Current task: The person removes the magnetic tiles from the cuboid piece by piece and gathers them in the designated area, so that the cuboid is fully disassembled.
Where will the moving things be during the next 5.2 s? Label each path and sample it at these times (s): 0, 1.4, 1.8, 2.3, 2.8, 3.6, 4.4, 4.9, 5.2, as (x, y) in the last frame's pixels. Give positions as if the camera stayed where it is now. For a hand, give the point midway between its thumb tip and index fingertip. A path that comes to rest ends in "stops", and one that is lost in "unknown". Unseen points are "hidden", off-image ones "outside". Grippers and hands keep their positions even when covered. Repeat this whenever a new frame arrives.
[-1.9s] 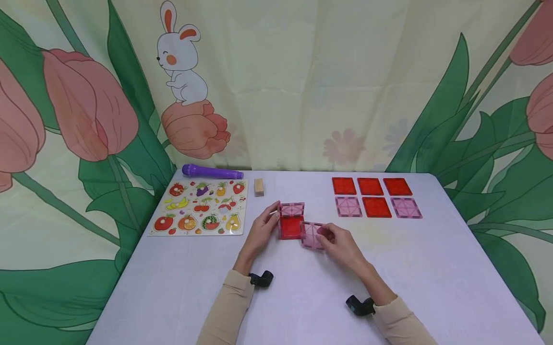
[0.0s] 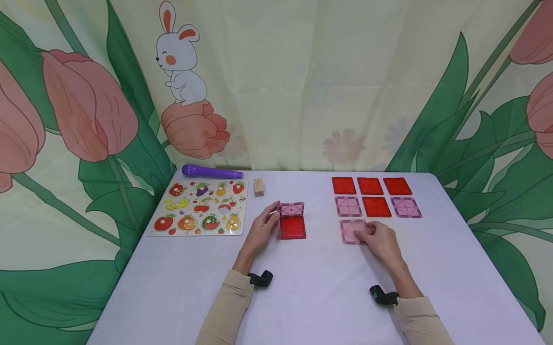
pink square magnetic tile: (292, 209) (292, 209) (292, 209) (292, 208) (292, 208) (298, 202) (320, 201) (344, 207) (357, 208)
right hand: (366, 230) (331, 209) (313, 206) (302, 209) (302, 210) (306, 206) (329, 204) (354, 208) (368, 209)

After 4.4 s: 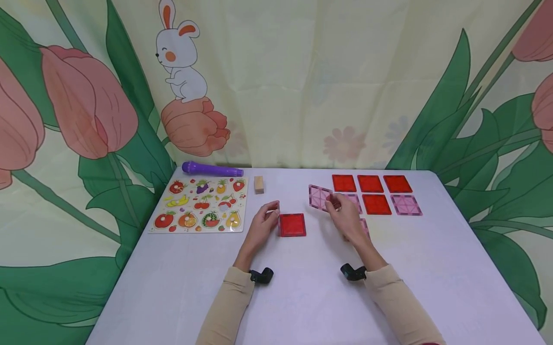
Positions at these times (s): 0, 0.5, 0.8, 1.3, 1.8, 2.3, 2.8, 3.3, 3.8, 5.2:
pink square magnetic tile: (321, 198) (344, 205) (358, 206) (378, 213) (390, 225) (389, 229) (386, 229) (386, 231) (389, 234) (389, 234)
left hand: (282, 207) (282, 207) (282, 207) (282, 207) (282, 207) (282, 206) (282, 207) (282, 207) (279, 207) (269, 215)
right hand: (329, 202) (354, 206) (368, 207) (393, 211) (406, 221) (403, 226) (399, 233) (398, 225) (376, 212) (317, 218)

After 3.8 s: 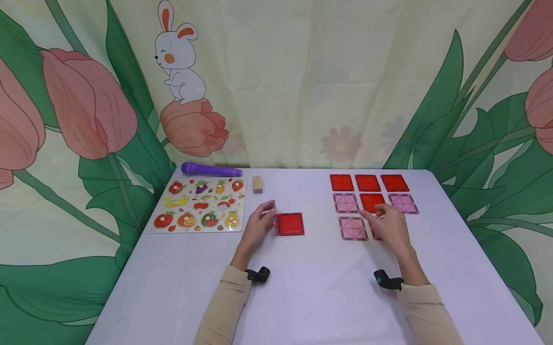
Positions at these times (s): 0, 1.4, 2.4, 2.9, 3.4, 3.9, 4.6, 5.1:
pink square magnetic tile: (276, 218) (271, 222) (277, 225) (278, 225) (277, 225) (282, 227) (302, 236) (320, 248)
red square magnetic tile: (290, 224) (290, 224) (302, 223) (304, 223) (309, 221) (324, 217) (357, 213) (382, 212)
left hand: (278, 206) (267, 214) (274, 221) (273, 221) (272, 219) (276, 222) (295, 232) (314, 244)
right hand: (373, 210) (315, 217) (311, 218) (313, 218) (318, 214) (335, 210) (370, 206) (399, 208)

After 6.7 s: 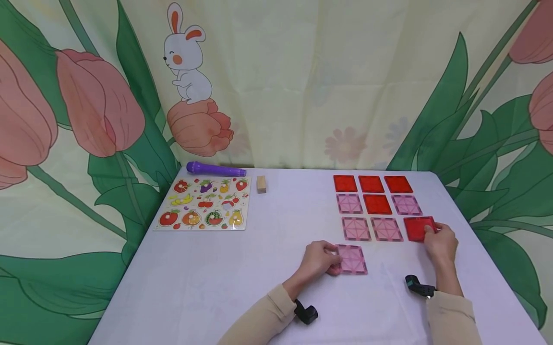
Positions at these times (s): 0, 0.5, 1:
pink square magnetic tile: (351, 260) (361, 261) (364, 261)

